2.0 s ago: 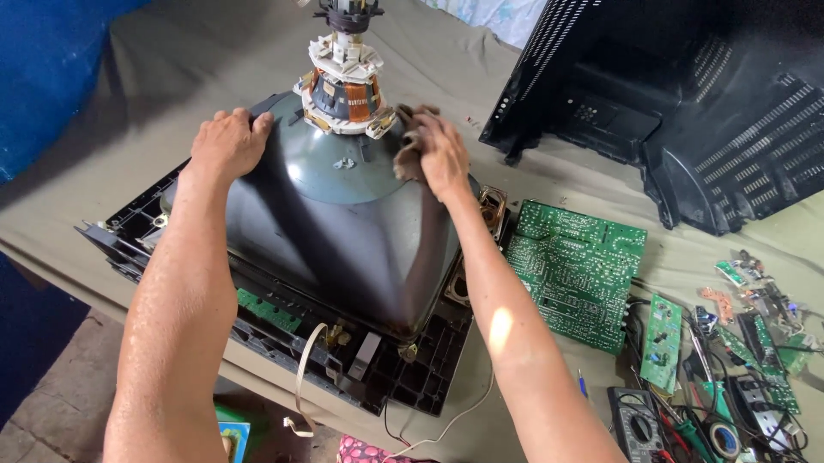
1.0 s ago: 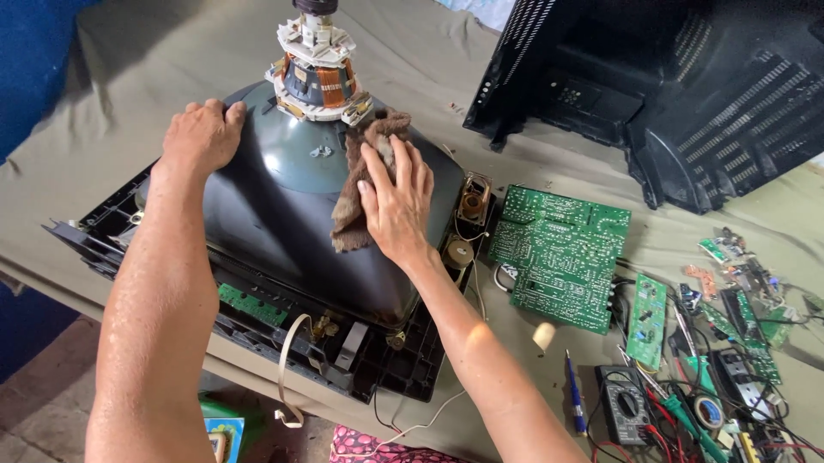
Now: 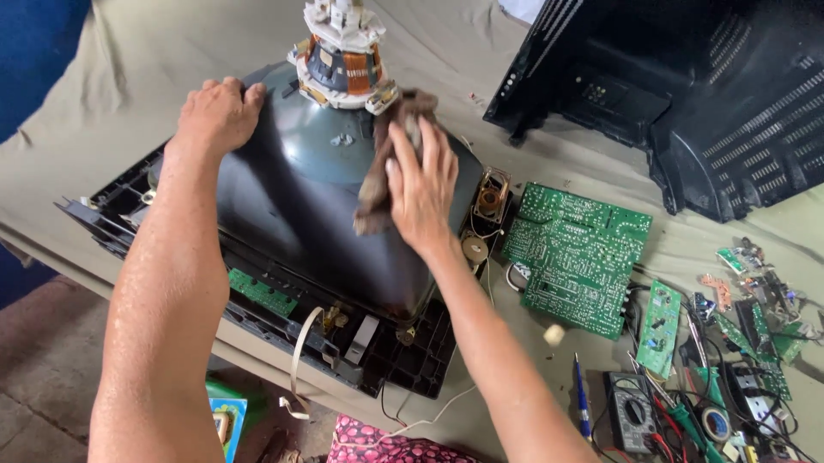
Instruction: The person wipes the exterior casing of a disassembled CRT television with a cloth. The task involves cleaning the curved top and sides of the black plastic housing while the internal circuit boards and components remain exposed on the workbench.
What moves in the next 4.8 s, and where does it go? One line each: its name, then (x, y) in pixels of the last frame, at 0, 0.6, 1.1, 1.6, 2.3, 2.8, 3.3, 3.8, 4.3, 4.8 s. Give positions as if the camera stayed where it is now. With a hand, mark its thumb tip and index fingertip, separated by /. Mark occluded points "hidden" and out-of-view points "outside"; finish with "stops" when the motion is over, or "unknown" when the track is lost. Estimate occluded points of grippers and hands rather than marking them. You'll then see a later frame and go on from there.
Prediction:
brown cleaning cloth: (390, 157) (323, 187) (308, 210) (391, 173) (453, 184) (384, 194) (400, 150) (412, 206) (415, 123) (448, 168)
right hand: (393, 161)/(397, 129) (314, 222)/(303, 198) (312, 241)/(294, 233) (396, 182)/(395, 151) (467, 187)/(466, 167) (376, 217)/(384, 183) (407, 153)/(412, 125) (414, 216)/(422, 183) (432, 112)/(425, 96) (463, 165)/(461, 150)

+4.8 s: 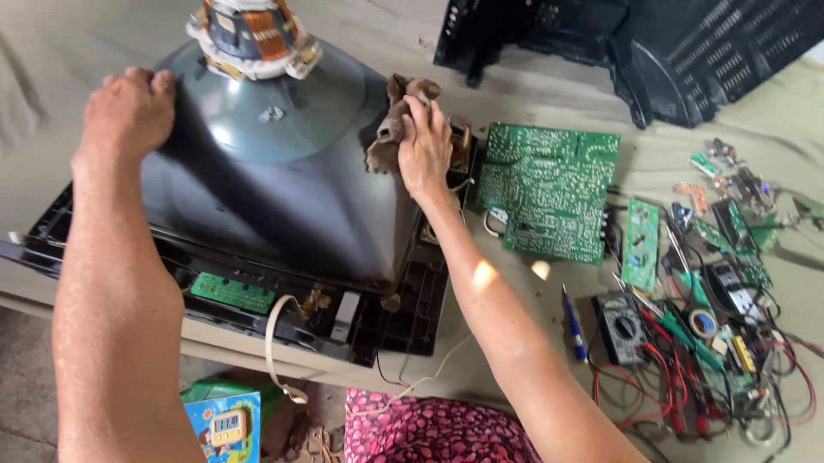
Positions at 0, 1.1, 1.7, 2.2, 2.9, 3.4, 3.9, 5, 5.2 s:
brown cleaning cloth: (394, 123) (256, 186) (186, 174) (304, 203) (328, 193) (178, 131) (178, 193) (340, 107) (323, 79)
left hand: (164, 71)/(145, 85) (149, 62)/(145, 88) (120, 42)/(138, 106) (142, 51)/(143, 97) (145, 62)/(145, 87) (117, 49)/(133, 100) (112, 49)/(127, 114) (139, 56)/(144, 106) (142, 56)/(145, 95)
right hand: (408, 117)/(404, 101) (259, 219)/(239, 206) (210, 215)/(180, 202) (310, 239)/(300, 232) (324, 233)/(320, 204) (186, 173)/(162, 165) (171, 242)/(148, 225) (349, 105)/(342, 78) (332, 51)/(318, 32)

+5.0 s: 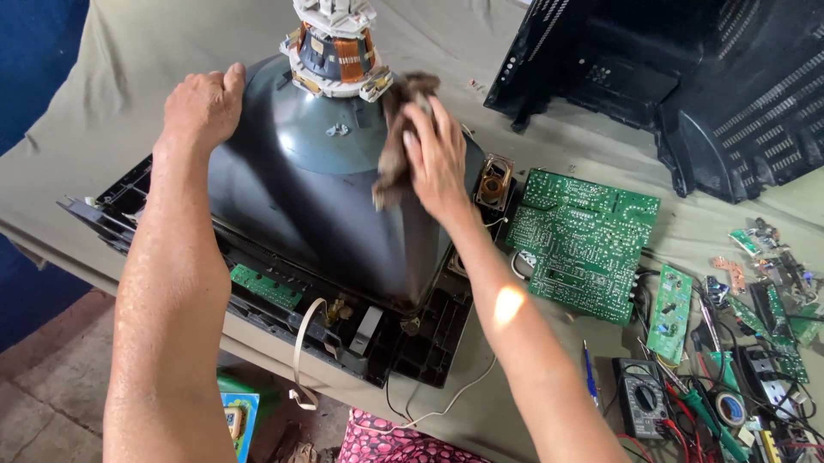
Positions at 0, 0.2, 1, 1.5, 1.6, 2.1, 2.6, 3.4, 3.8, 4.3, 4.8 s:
brown cleaning cloth: (400, 135) (387, 108) (447, 161) (359, 196) (344, 193) (290, 195) (376, 223) (415, 102) (453, 127) (436, 179) (396, 112)
left hand: (233, 66)/(225, 108) (236, 66)/(228, 99) (248, 71)/(231, 87) (248, 74)/(231, 87) (248, 74)/(231, 87) (249, 74)/(234, 87) (251, 74)/(237, 89) stops
right hand: (409, 134)/(407, 109) (402, 85)/(391, 66) (462, 161)/(457, 141) (348, 234)/(353, 197) (331, 229)/(331, 200) (291, 231)/(271, 222) (374, 259)/(374, 229) (432, 81)/(418, 75) (474, 129)/(461, 113) (445, 183)/(450, 157) (411, 105)/(408, 82)

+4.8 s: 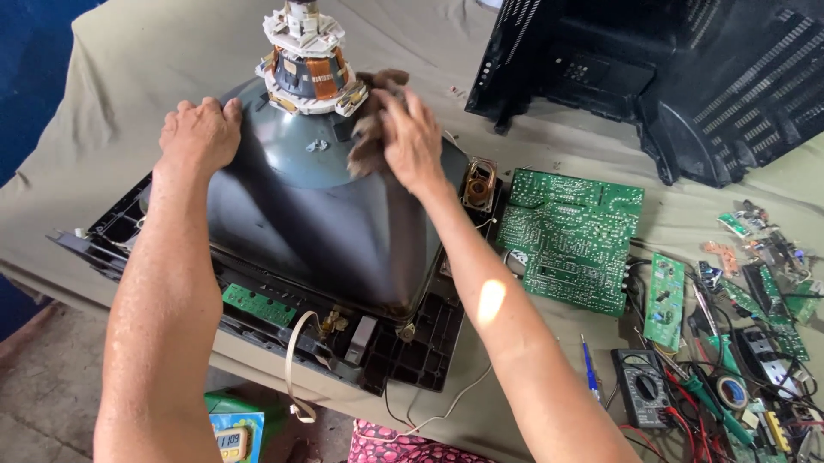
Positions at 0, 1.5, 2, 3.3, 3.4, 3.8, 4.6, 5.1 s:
brown cleaning cloth: (371, 123) (365, 189) (269, 147) (223, 120) (213, 138) (267, 137) (226, 117) (195, 200)
left hand: (233, 97)/(213, 113) (372, 262)/(371, 204) (305, 193)/(261, 134) (208, 120)/(232, 82) (204, 125)/(213, 102) (263, 185)/(270, 132) (207, 112)/(238, 73) (193, 167)/(176, 144)
right hand: (385, 116)/(381, 94) (416, 225)/(425, 183) (378, 227)/(382, 190) (361, 226)/(366, 197) (363, 227)/(368, 198) (367, 228)/(375, 196) (369, 228)/(369, 199) (374, 228)/(372, 201)

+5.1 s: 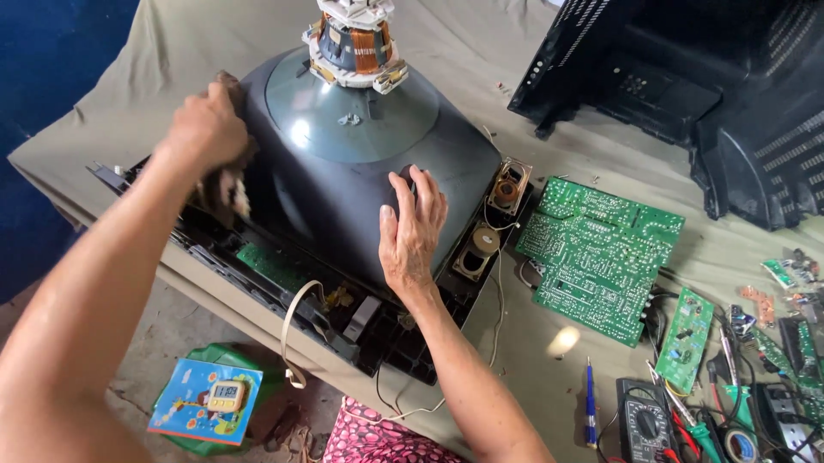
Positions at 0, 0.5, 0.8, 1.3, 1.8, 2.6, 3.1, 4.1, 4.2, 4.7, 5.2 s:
brown cleaning cloth: (227, 154) (301, 151) (264, 150) (268, 150) (317, 204) (529, 393) (449, 328) (432, 332) stops
small rectangular speaker: (510, 186) (510, 186) (510, 186) (510, 186) (510, 186) (510, 186) (510, 186) (506, 187) (506, 188) (551, 210) (557, 338)
left hand: (229, 122)/(217, 98) (292, 169)/(294, 129) (273, 130)/(256, 95) (256, 144)/(255, 107) (311, 191)/(290, 158) (494, 404)/(521, 378) (443, 346)/(460, 327) (468, 429)/(482, 416) (467, 425)/(481, 414) (493, 414)/(507, 402) (547, 394)/(536, 335)
right hand: (390, 207)/(392, 180) (389, 207)/(393, 178) (388, 207)/(392, 178) (389, 207)/(392, 179) (394, 209)/(398, 179) (530, 347)/(546, 315) (538, 368)/(536, 336) (519, 187)/(519, 199) (522, 191)/(520, 202) (565, 213)/(556, 217) (577, 339)/(572, 334)

